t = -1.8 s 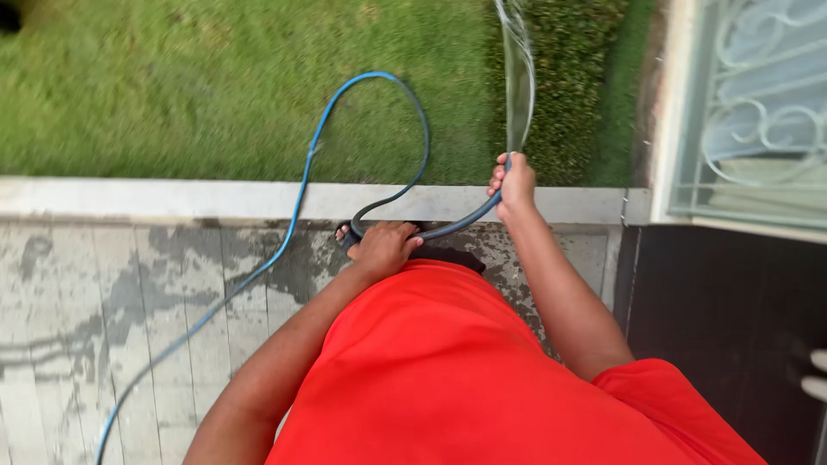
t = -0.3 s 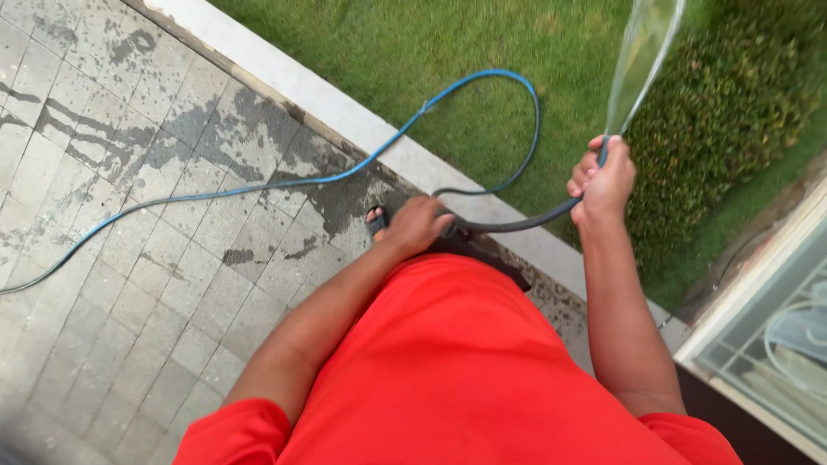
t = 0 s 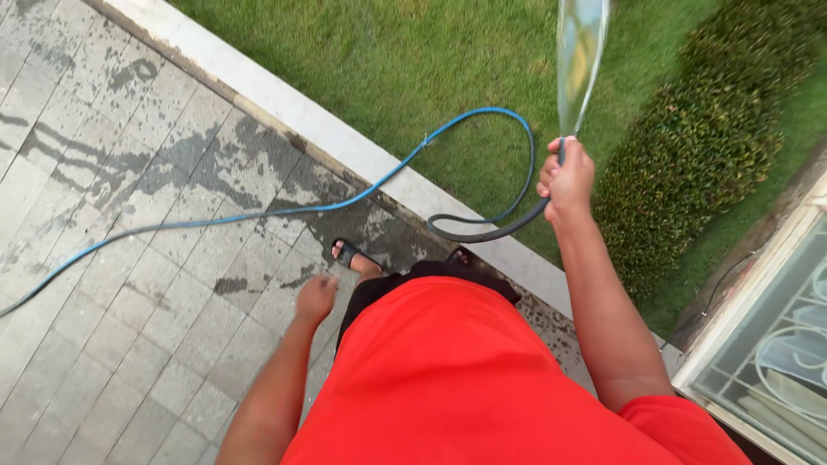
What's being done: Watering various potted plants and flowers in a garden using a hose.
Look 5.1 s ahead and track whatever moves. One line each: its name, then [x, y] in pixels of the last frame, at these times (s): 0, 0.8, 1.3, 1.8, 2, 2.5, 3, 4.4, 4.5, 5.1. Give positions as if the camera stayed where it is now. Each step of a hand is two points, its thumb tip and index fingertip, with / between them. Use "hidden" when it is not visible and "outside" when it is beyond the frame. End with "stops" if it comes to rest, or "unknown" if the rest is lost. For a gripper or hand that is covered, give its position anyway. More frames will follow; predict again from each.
blue garden hose: [507, 231] [418, 130] [394, 65] outside outside outside outside outside outside outside
left hand: [336, 278]/[331, 286] [222, 297]/[230, 308] [196, 265]/[200, 278] [74, 91]/[91, 112] [100, 66]/[110, 84] outside/[103, 5] outside outside outside outside
right hand: [572, 138]/[555, 148] [456, 23]/[447, 33] outside outside outside outside outside outside outside outside

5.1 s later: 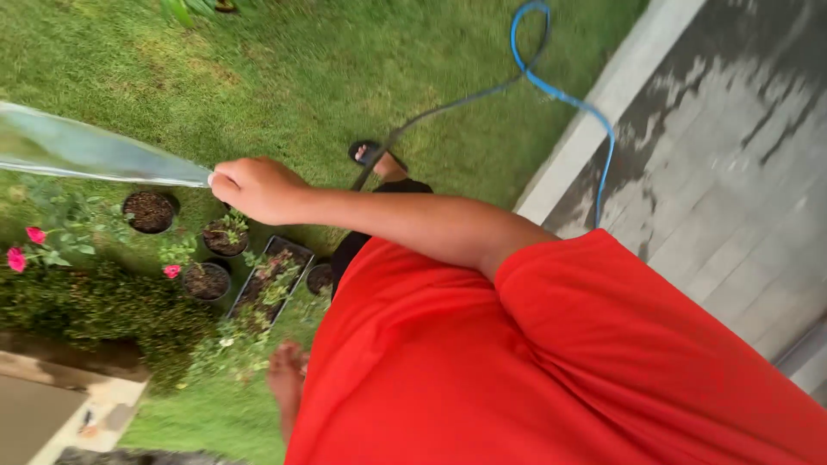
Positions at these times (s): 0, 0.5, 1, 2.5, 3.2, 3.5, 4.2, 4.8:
blue garden hose: [381, 149] [414, 133] [411, 127] [326, 135] [332, 187] [339, 208] [326, 214] [328, 206]
left hand: [283, 344]/[292, 343] [329, 213]/[316, 192] [343, 173]/[346, 162] [218, 143]/[236, 138] [286, 168]/[295, 174] [300, 187]/[303, 185] [308, 198]/[309, 202] [296, 295]/[298, 294]
right hand: [213, 181]/[231, 195] [254, 148]/[264, 160] [265, 145]/[261, 156] [453, 61]/[436, 74] [375, 112]/[366, 109] [245, 158]/[242, 165] [225, 168]/[234, 186] [253, 140]/[260, 160]

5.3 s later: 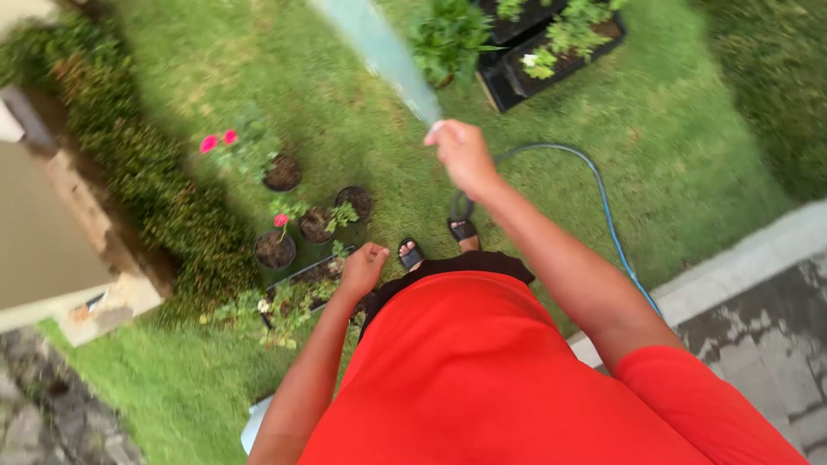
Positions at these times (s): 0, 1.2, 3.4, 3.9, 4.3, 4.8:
blue garden hose: [463, 209] [458, 202] hidden hidden hidden [460, 121]
left hand: [385, 250]/[379, 254] [355, 332]/[357, 342] [411, 337]/[415, 345] [401, 332]/[407, 340] [392, 332]/[396, 340] [401, 326]/[408, 330]
right hand: [440, 131]/[428, 143] [428, 113]/[423, 130] unknown

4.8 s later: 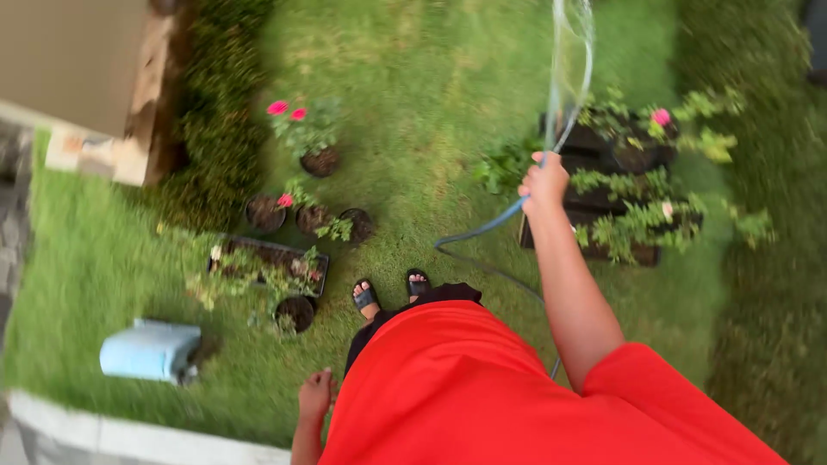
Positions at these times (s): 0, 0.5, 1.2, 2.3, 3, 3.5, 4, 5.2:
blue garden hose: [485, 227] [495, 234] [483, 242] [470, 269] [474, 273] [497, 258] [520, 259] [553, 252]
right hand: [547, 153]/[536, 156] [564, 167]/[552, 169] [524, 169]/[514, 173] [465, 188]/[459, 197] [478, 192]/[470, 202] [524, 182]/[514, 187] [594, 191]/[583, 193] [650, 195]/[638, 195]

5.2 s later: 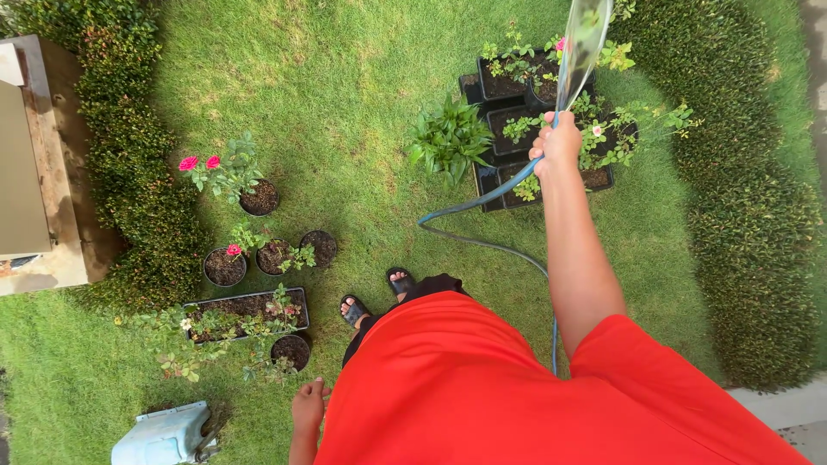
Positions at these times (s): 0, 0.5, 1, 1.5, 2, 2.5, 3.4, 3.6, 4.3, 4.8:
blue garden hose: [485, 199] [482, 204] [483, 210] [477, 227] [470, 219] [462, 225] [456, 238] [458, 243] [448, 241] [429, 238]
left hand: [321, 379]/[325, 384] [323, 376]/[326, 381] [323, 375]/[328, 379] [325, 373]/[331, 379] [327, 374]/[332, 379] [331, 372]/[336, 377] [338, 370]/[343, 377] [338, 370]/[343, 376] [338, 369]/[343, 376] [348, 369]/[353, 376]
right hand: [561, 112]/[549, 117] [549, 121]/[538, 126] [551, 132]/[540, 137] [523, 150]/[514, 155] [508, 136]/[499, 141] [487, 142]/[479, 147] [458, 162]/[450, 169] [462, 168]/[454, 175] [440, 165]/[434, 173] [403, 162]/[398, 172]

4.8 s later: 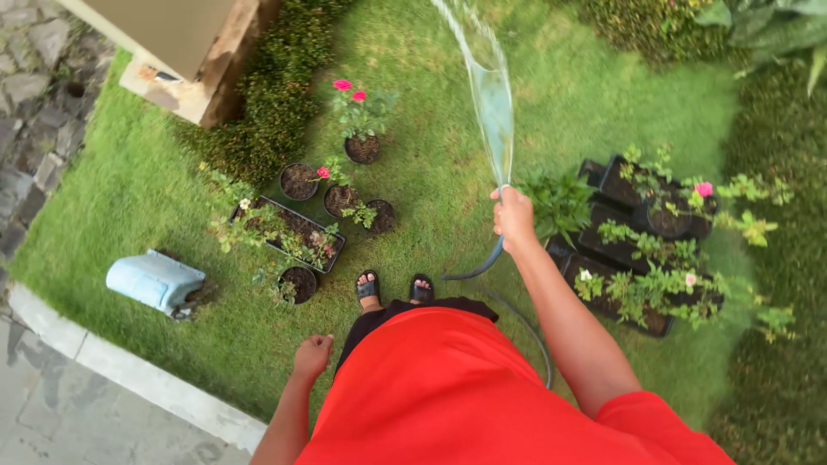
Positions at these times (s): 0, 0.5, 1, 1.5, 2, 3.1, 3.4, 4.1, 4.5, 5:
blue garden hose: [485, 266] [491, 266] [489, 250] [483, 197] [487, 186] [506, 213] [504, 226] [504, 243] [518, 246] [526, 240]
left hand: [332, 334]/[331, 344] [345, 332]/[342, 342] [352, 332]/[348, 339] [363, 332]/[360, 342] stops
right hand: [505, 191]/[495, 196] [498, 190]/[489, 200] [487, 165]/[478, 177] [476, 83]/[468, 95] [487, 70]/[479, 81] [505, 118]/[496, 130] [495, 138]/[488, 149] [488, 161]/[483, 173] [511, 161]/[505, 174] [536, 151]/[529, 161]

